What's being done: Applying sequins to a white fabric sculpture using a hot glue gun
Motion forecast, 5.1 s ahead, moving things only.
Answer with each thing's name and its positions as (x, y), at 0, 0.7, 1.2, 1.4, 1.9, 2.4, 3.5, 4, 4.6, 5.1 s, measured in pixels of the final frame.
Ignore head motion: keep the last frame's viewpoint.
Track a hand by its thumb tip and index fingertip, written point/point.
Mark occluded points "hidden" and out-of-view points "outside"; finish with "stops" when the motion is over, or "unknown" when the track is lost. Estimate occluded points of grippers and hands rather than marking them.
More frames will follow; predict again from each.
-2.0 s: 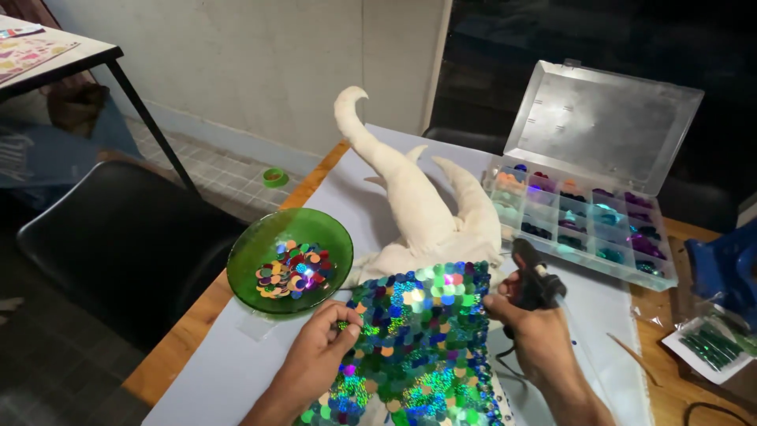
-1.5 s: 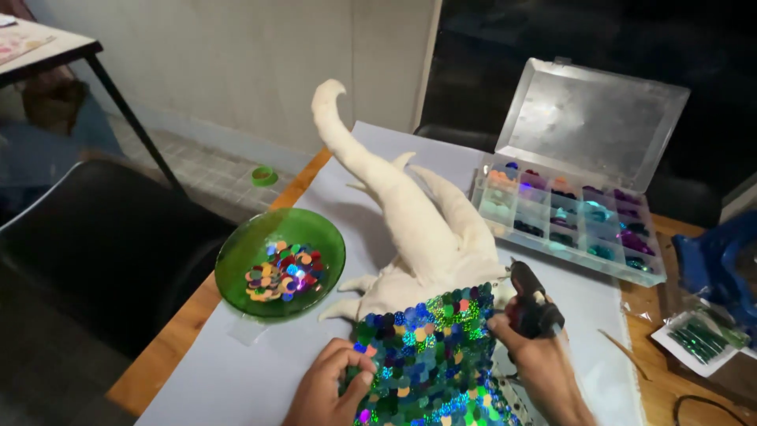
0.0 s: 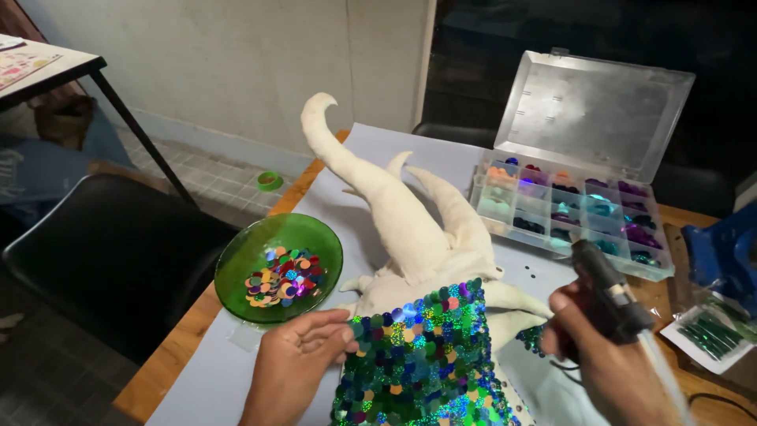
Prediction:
white horned fabric sculpture with sequins: (420, 296) (447, 278) (448, 283) (455, 281) (442, 282) (432, 279) (436, 302) (438, 293) (456, 286) (453, 290)
black hot glue gun: (610, 296) (551, 277) (556, 270) (566, 278) (579, 273) (546, 273) (544, 256) (551, 265) (563, 299) (545, 305)
left hand: (350, 332)/(350, 315) (484, 271)/(487, 273) (486, 280)/(488, 279) (468, 286)/(481, 293) (498, 264)/(495, 268) (498, 258)/(497, 263) (499, 397)/(508, 391) (494, 358)/(519, 361) (500, 273)/(504, 273) (483, 269)/(485, 275)
right hand: (553, 299)/(554, 304) (521, 282)/(511, 275) (517, 287)/(528, 281) (541, 282)/(539, 313) (554, 276)/(555, 310) (512, 296)/(532, 275) (505, 280)/(538, 256) (514, 289)/(545, 264) (539, 304)/(542, 307) (538, 300)/(541, 332)

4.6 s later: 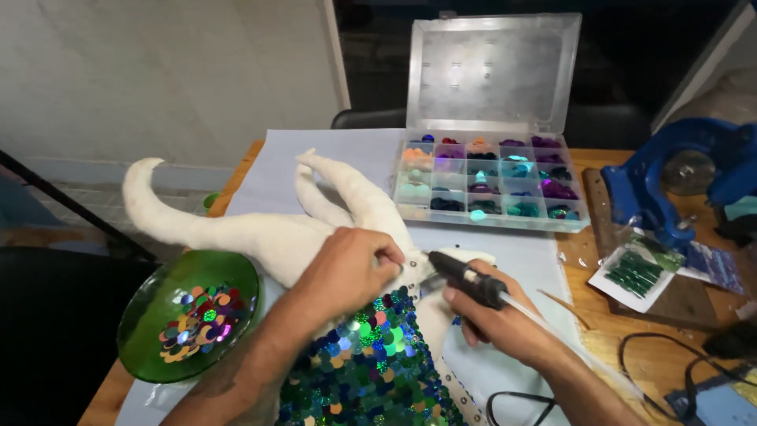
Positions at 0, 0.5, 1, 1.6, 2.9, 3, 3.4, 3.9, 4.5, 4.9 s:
black hot glue gun: (468, 280) (454, 290) (453, 289) (450, 290) (462, 272) (462, 274) (469, 270) (450, 260) (451, 254) (457, 248)
green glitter sequin: hidden (394, 273) (396, 274) (399, 276) hidden hidden (402, 283) stops
left hand: (398, 270)/(404, 269) (384, 269)/(388, 274) (389, 263)/(389, 272) (390, 266)/(388, 278) (396, 270)/(394, 279) (398, 272)/(397, 278) (389, 285)/(396, 273) (379, 316)/(397, 283) (381, 314)/(397, 279) (249, 302)/(257, 279)
right hand: (445, 292)/(452, 293) (446, 287)/(456, 319) (444, 288)/(455, 327) (438, 291)/(459, 320) (432, 299)/(421, 274) (431, 299)/(425, 267) (437, 287)/(432, 272) (416, 282)/(435, 269) (417, 277)/(436, 264) (424, 275)/(445, 253)

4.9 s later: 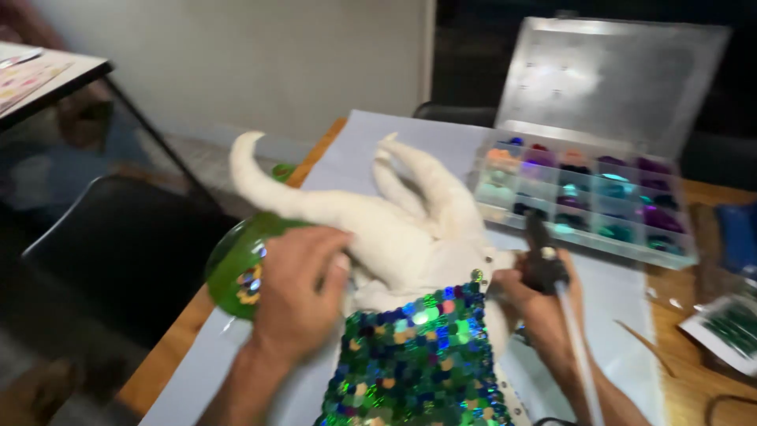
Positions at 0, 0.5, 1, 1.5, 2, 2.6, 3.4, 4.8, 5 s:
black hot glue gun: (542, 253) (595, 253) (577, 257) (521, 282) (515, 281) (514, 282) (533, 270) (532, 267) (524, 263)
dark blue sequin: hidden hidden hidden (340, 281) (421, 268) (451, 265) hidden (466, 279) (463, 277)
left hand: (339, 260)/(349, 241) (273, 293)/(278, 281) (263, 278)/(274, 277) (335, 290)/(338, 275) (417, 272)/(425, 249) (444, 264)/(445, 264) (458, 269)/(453, 278) (430, 295)/(474, 280) (431, 296)/(466, 280)
right hand: (500, 273)/(526, 256) (535, 262)/(549, 251) (525, 271)/(544, 255) (507, 285)/(531, 319) (503, 282)/(520, 321) (502, 287)/(530, 327) (492, 269)/(494, 275) (492, 285)/(495, 270) (486, 283)/(493, 254)

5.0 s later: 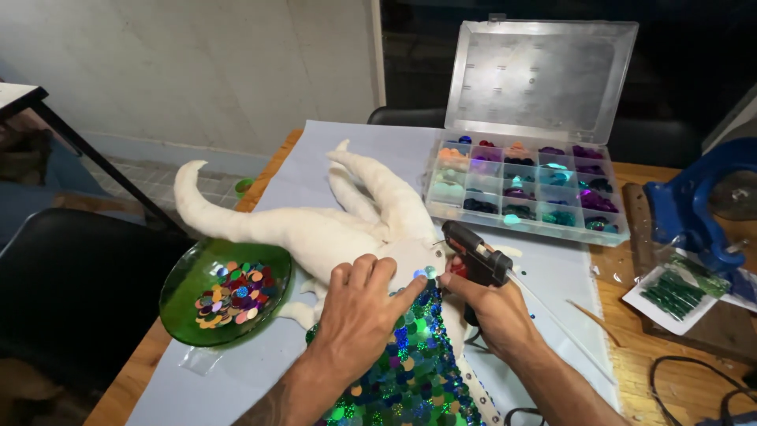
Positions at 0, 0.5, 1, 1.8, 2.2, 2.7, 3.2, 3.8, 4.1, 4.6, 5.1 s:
black hot glue gun: (477, 254) (479, 254) (480, 250) (498, 249) (452, 274) (485, 269) (517, 271) (520, 269) (499, 269) (469, 278) (463, 280)
dark green sequin: hidden hidden hidden hidden hidden hidden hidden hidden hidden (344, 279) (392, 260)
left hand: (390, 296)/(422, 276) (390, 295)/(421, 275) (395, 299)/(428, 275) (364, 318)/(399, 269) (249, 310)/(259, 272) (229, 291)/(234, 293) (236, 284)/(239, 287) (230, 290)/(236, 299) (234, 284)/(239, 280) (337, 286)/(338, 278) (386, 263)/(398, 254)
right hand: (442, 277)/(449, 248) (444, 280)/(451, 242) (435, 271)/(446, 263) (458, 264)/(467, 258) (435, 283)/(438, 267) (451, 282)/(465, 256) (471, 275)/(491, 258) (475, 276)/(491, 265) (467, 284)/(474, 277) (453, 278)/(478, 333) (446, 282)/(472, 327)

